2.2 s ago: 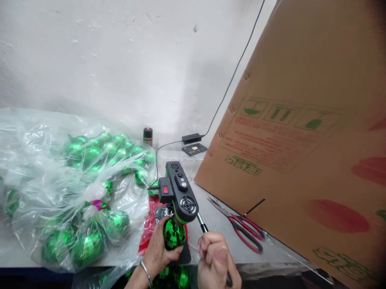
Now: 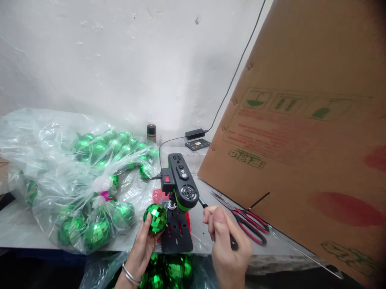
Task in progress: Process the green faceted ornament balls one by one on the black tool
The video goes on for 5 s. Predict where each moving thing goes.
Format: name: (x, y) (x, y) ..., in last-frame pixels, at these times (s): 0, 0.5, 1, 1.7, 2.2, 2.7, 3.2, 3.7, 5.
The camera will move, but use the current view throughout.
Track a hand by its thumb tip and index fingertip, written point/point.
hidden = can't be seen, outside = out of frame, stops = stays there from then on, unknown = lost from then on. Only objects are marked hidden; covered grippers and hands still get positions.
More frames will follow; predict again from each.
green faceted ornament ball: (156, 219) (169, 222) (175, 223) (177, 225) (178, 227) (178, 227) (179, 226) (179, 226) hidden
left hand: (149, 212)/(156, 210) (175, 226)/(161, 208) (179, 233)/(167, 211) (182, 239)/(173, 211) (182, 239)/(174, 211) (182, 239)/(175, 211) (182, 239)/(175, 211) (183, 239)/(176, 211) (158, 222)/(160, 213)
right hand: (218, 209)/(209, 238) (217, 214)/(205, 236) (216, 212)/(205, 234) (215, 215)/(206, 237) (215, 229)/(205, 249) (214, 232)/(203, 250) (213, 233)/(203, 251) (220, 229)/(201, 250) unknown

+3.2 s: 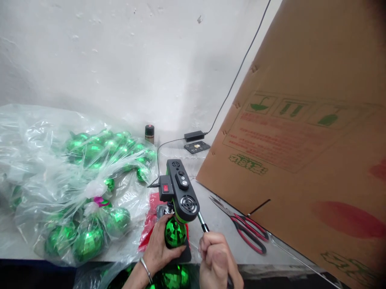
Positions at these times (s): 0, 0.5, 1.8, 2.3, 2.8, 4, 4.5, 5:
green faceted ornament ball: (143, 174) (143, 174) (143, 174) (143, 173) (141, 214) (175, 232) stops
left hand: (179, 246)/(172, 216) (180, 246)/(173, 216) (154, 229)/(157, 219) (155, 171)/(147, 166) (141, 213)/(137, 198) (178, 243)/(165, 216) (177, 244)/(166, 217) (178, 246)/(167, 217)
right hand: (214, 247)/(202, 266) (222, 244)/(201, 266) unknown

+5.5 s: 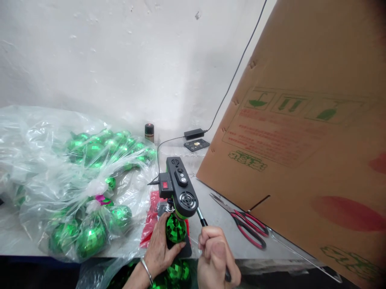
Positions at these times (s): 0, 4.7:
left hand: (179, 242)/(169, 215) (101, 214)/(115, 201)

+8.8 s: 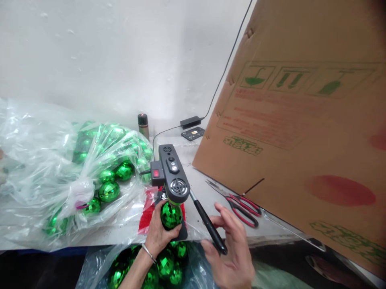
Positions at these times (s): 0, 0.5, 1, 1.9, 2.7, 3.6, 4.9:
green faceted ornament ball: (171, 216) (173, 217) (172, 217) (172, 218) (173, 219) (147, 284) hidden
left hand: (177, 224)/(165, 202) (178, 226)/(166, 203) (178, 226)/(167, 203) (177, 224)/(166, 203) (178, 223)/(166, 203) outside/(143, 259) (113, 196)/(116, 187)
right hand: (207, 238)/(220, 213) (202, 219)/(193, 233) (204, 217)/(193, 235) (203, 221)/(192, 236) (198, 228)/(188, 238) (202, 212)/(193, 232) (200, 211)/(194, 233)

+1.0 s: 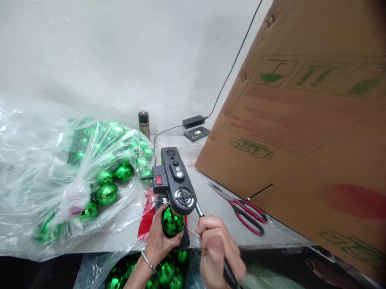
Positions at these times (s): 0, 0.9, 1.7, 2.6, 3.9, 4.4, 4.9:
green faceted ornament ball: (173, 222) (173, 223) (173, 223) outside hidden hidden hidden
green faceted ornament ball: (107, 193) (107, 193) (107, 193) (107, 193) (107, 195) (117, 189) (148, 215)
left hand: (178, 231)/(167, 206) (178, 229)/(167, 207) (179, 228)/(167, 206) outside/(141, 265) (111, 199)/(114, 189) (119, 181)/(115, 180) (140, 208)/(148, 203)
right hand: (212, 232)/(199, 251) (210, 236)/(197, 252) (204, 241)/(192, 252) (210, 226)/(199, 248) (207, 225)/(200, 248) (208, 227)/(198, 250) (210, 214)/(199, 239)

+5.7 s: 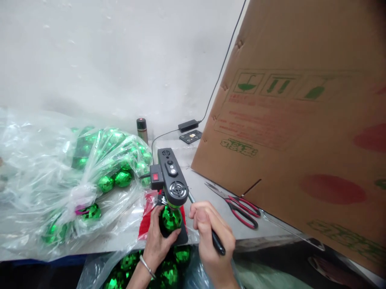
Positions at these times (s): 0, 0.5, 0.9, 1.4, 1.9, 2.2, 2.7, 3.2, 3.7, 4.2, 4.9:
green faceted ornament ball: (171, 220) (171, 219) (171, 220) (171, 220) (171, 220) (171, 220) (170, 221) (163, 230) hidden hidden hidden
green faceted ornament ball: (123, 177) (123, 177) (123, 177) (123, 177) (123, 177) (123, 177) (123, 177) (123, 177) (123, 177) (116, 187) (159, 215)
left hand: (174, 226)/(161, 207) (176, 229)/(162, 208) (176, 229)/(163, 209) (177, 229)/(164, 209) (176, 228)/(164, 208) (176, 228)/(164, 208) (175, 227)/(163, 208) (170, 240)/(157, 216) (131, 202)/(136, 193) (125, 189)/(117, 182) (162, 216)/(150, 204)
right hand: (199, 210)/(193, 232) (198, 217)/(188, 233) (200, 220)/(191, 237) (201, 221)/(192, 239) (201, 219)/(191, 237) (202, 218)/(191, 236) (199, 229)/(187, 244) (204, 202)/(196, 231) unknown

